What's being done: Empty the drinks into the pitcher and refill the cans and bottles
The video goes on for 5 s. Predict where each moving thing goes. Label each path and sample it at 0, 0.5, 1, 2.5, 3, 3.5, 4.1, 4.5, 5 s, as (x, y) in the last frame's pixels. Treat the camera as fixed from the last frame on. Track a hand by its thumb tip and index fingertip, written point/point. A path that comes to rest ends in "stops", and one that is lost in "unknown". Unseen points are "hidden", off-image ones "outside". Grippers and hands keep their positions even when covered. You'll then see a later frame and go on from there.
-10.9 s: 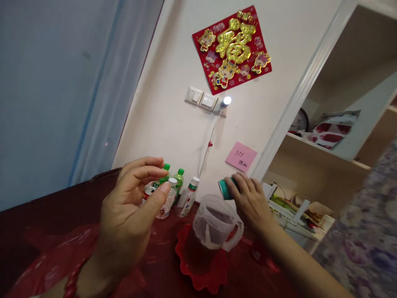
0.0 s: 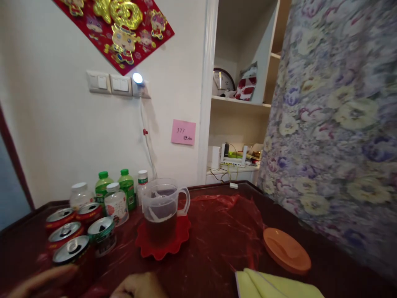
orange pitcher lid: (287, 250) (287, 250) (287, 250) (281, 248) (262, 217) (205, 187) (162, 190) (162, 193) (162, 197)

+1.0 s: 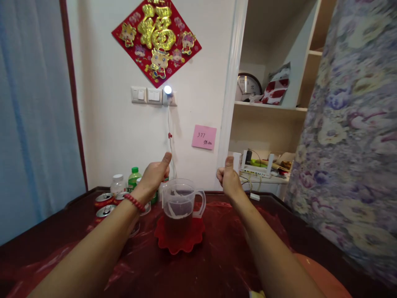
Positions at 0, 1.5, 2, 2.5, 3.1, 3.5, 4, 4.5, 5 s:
orange pitcher lid: (319, 277) (313, 283) (287, 237) (221, 193) (180, 189) (180, 192) (180, 196) stops
right hand: (235, 157)/(223, 183) (309, 275)/(319, 280) (280, 229)/(276, 229) (214, 183)/(214, 187) (176, 185)/(181, 188) (173, 189)/(180, 192) (173, 192)/(178, 195) stops

